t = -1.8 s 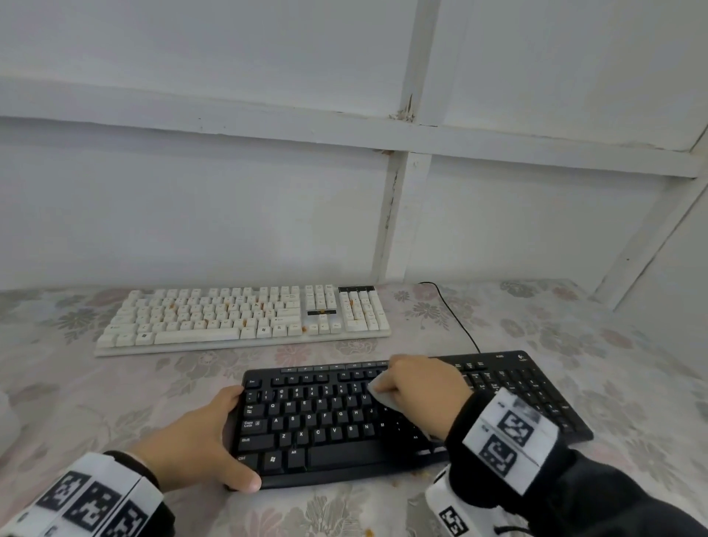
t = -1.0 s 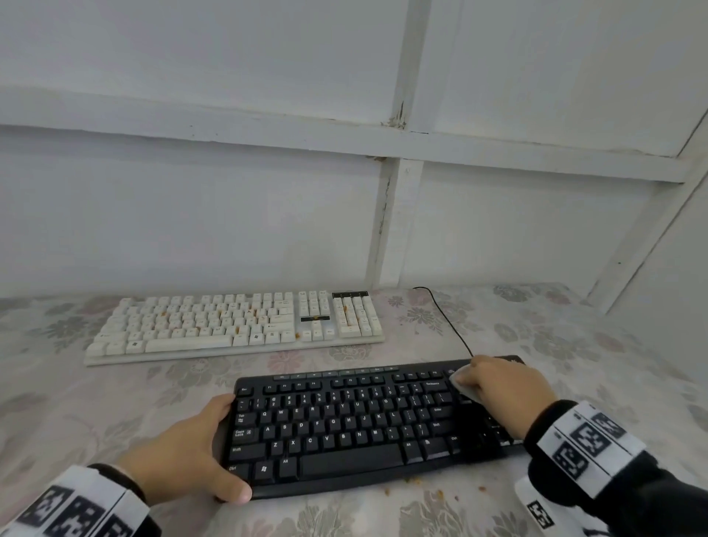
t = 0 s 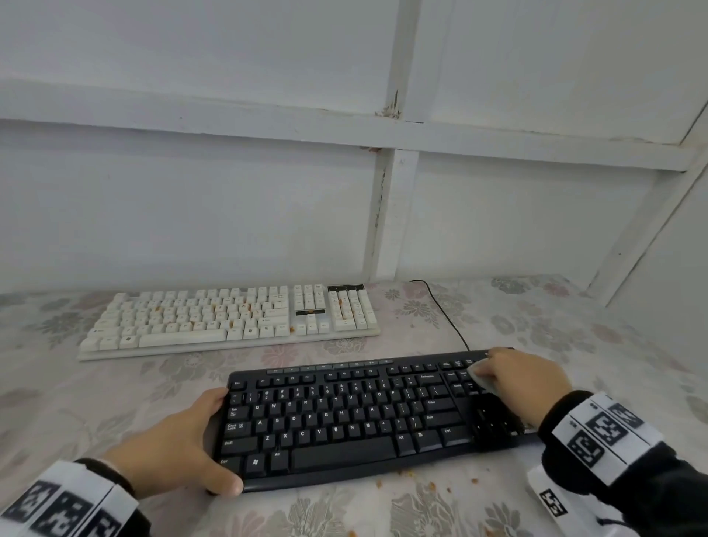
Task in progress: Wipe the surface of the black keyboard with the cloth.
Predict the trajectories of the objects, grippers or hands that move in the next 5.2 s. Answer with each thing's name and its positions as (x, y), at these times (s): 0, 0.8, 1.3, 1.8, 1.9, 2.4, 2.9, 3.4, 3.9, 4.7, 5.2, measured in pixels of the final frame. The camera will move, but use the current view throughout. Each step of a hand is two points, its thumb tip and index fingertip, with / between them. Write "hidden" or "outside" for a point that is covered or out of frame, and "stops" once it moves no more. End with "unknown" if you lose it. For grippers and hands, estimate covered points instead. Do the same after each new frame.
light grey cloth: (481, 376) (496, 373) (361, 384) (292, 402) (278, 406) (277, 400) (285, 413) (228, 422) (323, 412) (436, 396) (398, 397)
right hand: (507, 384)/(502, 386) (508, 371)/(508, 381) (356, 374)/(383, 393) (267, 409)/(264, 411) (305, 402)/(305, 420) (273, 389)/(299, 406) (312, 410)/(307, 423) (244, 408)/(250, 420) (354, 405)/(346, 418) (444, 380)/(460, 393) (426, 398)/(418, 407)

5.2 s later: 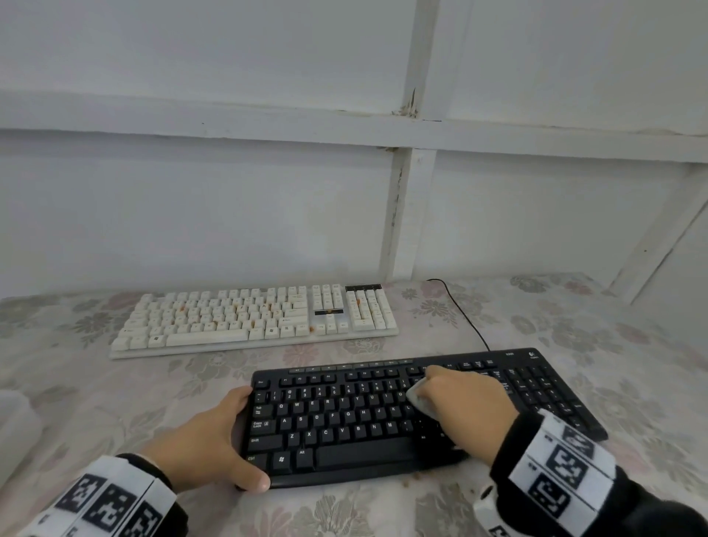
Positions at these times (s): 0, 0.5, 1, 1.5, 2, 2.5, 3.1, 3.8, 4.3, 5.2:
light grey cloth: (419, 397) (483, 393) (532, 374) (535, 385) (456, 373) (243, 437) (355, 413) (351, 414) (254, 428) (372, 417)
left hand: (269, 490)/(269, 387) (271, 489)/(267, 386) (272, 487)/(264, 384) (270, 490)/(264, 384) (268, 504)/(265, 386) (265, 481)/(264, 385) (267, 493)/(266, 390) (269, 490)/(268, 388) (268, 486)/(265, 388) (265, 506)/(267, 388)
right hand: (447, 398)/(440, 408) (498, 397)/(487, 393) (517, 364)/(529, 384) (560, 388)/(559, 398) (448, 364)/(468, 392) (264, 435)/(262, 429) (360, 394)/(375, 407) (397, 419)/(376, 428) (270, 428)/(280, 437) (403, 417)/(378, 420)

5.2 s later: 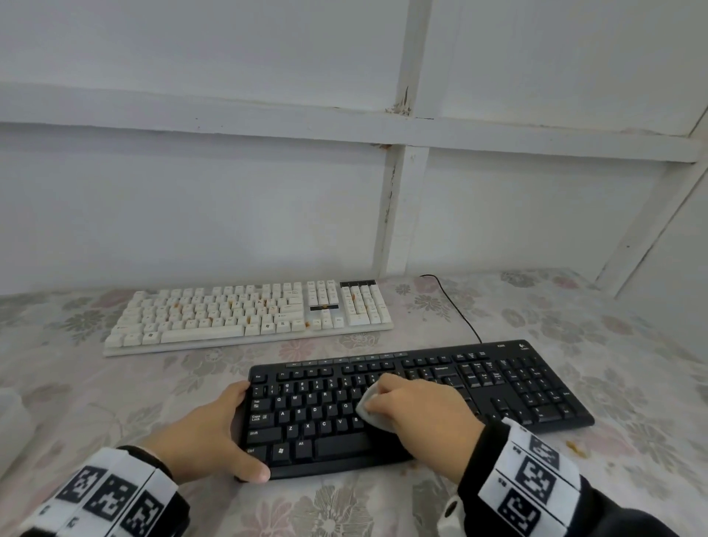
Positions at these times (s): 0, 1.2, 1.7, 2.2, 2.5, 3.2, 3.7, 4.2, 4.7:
light grey cloth: (370, 409) (495, 395) (552, 384) (471, 399) (519, 385) (511, 367) (254, 443) (362, 421) (266, 435)
left hand: (267, 495)/(264, 382) (270, 491)/(264, 382) (269, 484)/(263, 381) (269, 498)/(264, 381) (269, 490)/(264, 381) (270, 486)/(264, 383) (267, 476)/(265, 382) stops
right hand: (400, 407)/(375, 411) (504, 394)/(487, 397) (563, 383)/(553, 386) (499, 398)/(489, 399) (549, 395)/(537, 396) (497, 356)/(510, 378) (249, 429)/(257, 425) (367, 405)/(379, 417) (270, 419)/(279, 423)

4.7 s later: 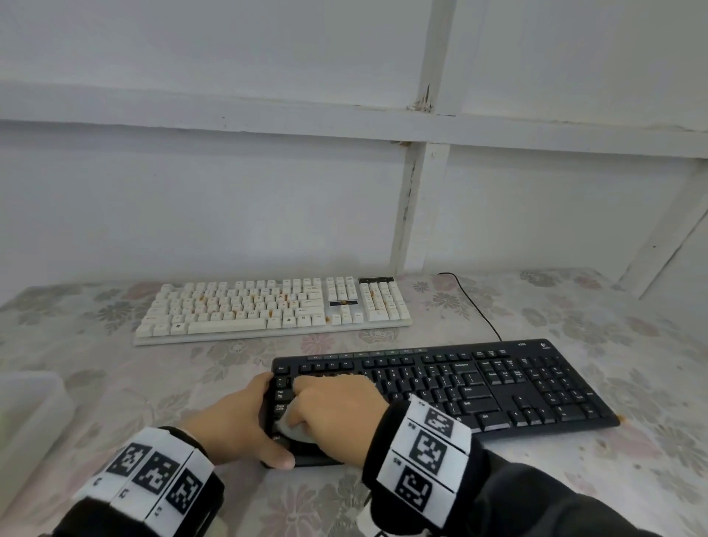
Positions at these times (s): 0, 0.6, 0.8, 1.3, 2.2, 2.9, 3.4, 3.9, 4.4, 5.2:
light grey cloth: (291, 424) (303, 419) (280, 426) (404, 414) (479, 403) (492, 406) (394, 421) (503, 400) (555, 396) (530, 399)
left hand: (292, 465)/(287, 374) (292, 464)/(287, 375) (292, 462)/(287, 372) (293, 467)/(288, 376) (297, 467)/(286, 374) (295, 467)/(286, 374) (294, 472)/(288, 373) (294, 471)/(289, 374) (295, 470)/(290, 373) (298, 479)/(291, 375)
right hand: (295, 408)/(302, 413) (294, 402)/(307, 415) (285, 417)/(288, 420) (391, 389)/(414, 395) (461, 380)/(491, 399) (489, 386)/(510, 395) (413, 412)/(402, 425) (512, 385)/(520, 400) (578, 398)/(562, 396) (531, 400)/(524, 407)

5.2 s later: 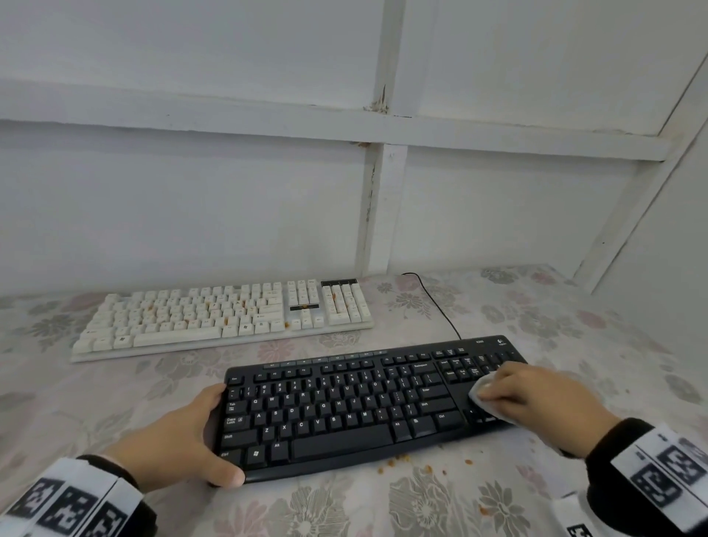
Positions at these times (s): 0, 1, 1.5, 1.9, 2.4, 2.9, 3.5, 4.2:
light grey cloth: (485, 396) (512, 381) (515, 389) (520, 380) (230, 452) (345, 442) (224, 449) (384, 436)
left hand: (244, 497)/(245, 385) (243, 498)/(243, 385) (241, 503)/(245, 384) (245, 500)/(243, 385) (237, 494)/(249, 386) (244, 490)/(254, 390) (232, 505)/(261, 396) (248, 485)/(260, 392)
right hand: (485, 397)/(479, 404) (497, 366)/(504, 387) (523, 381)/(519, 389) (501, 370)/(500, 377) (244, 446)/(241, 454) (348, 447)/(351, 460) (226, 458)/(227, 457) (397, 434)/(390, 438)

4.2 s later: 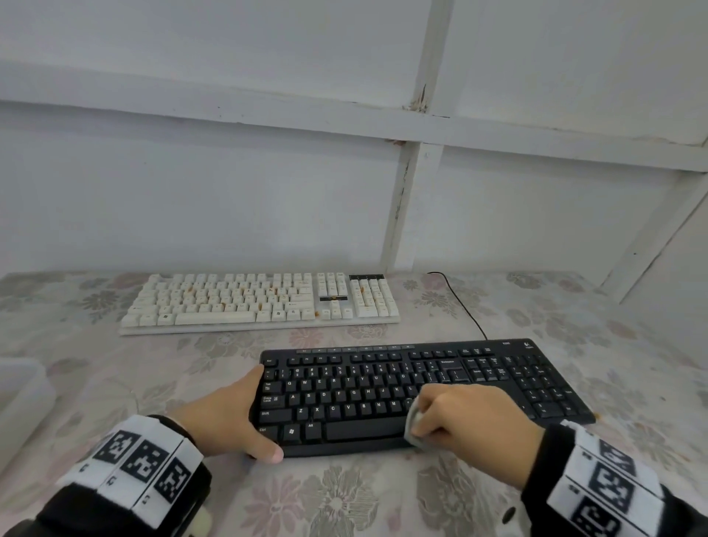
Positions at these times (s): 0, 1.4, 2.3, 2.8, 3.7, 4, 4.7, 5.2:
light grey cloth: (414, 425) (495, 411) (539, 410) (514, 411) (582, 407) (608, 394) (581, 410) (307, 391)
left hand: (285, 459)/(295, 374) (285, 453)/(288, 381) (289, 472)/(297, 369) (285, 477)/(292, 370) (279, 477)/(290, 372) (275, 487)/(286, 375) (313, 452)/(297, 366) (2, 473)/(103, 353)
right hand: (426, 424)/(419, 427) (504, 413)/(505, 429) (549, 421)/(535, 428) (518, 421)/(499, 422) (583, 410)/(568, 412) (611, 398)/(595, 382) (540, 394)/(533, 382) (257, 340)/(264, 350)

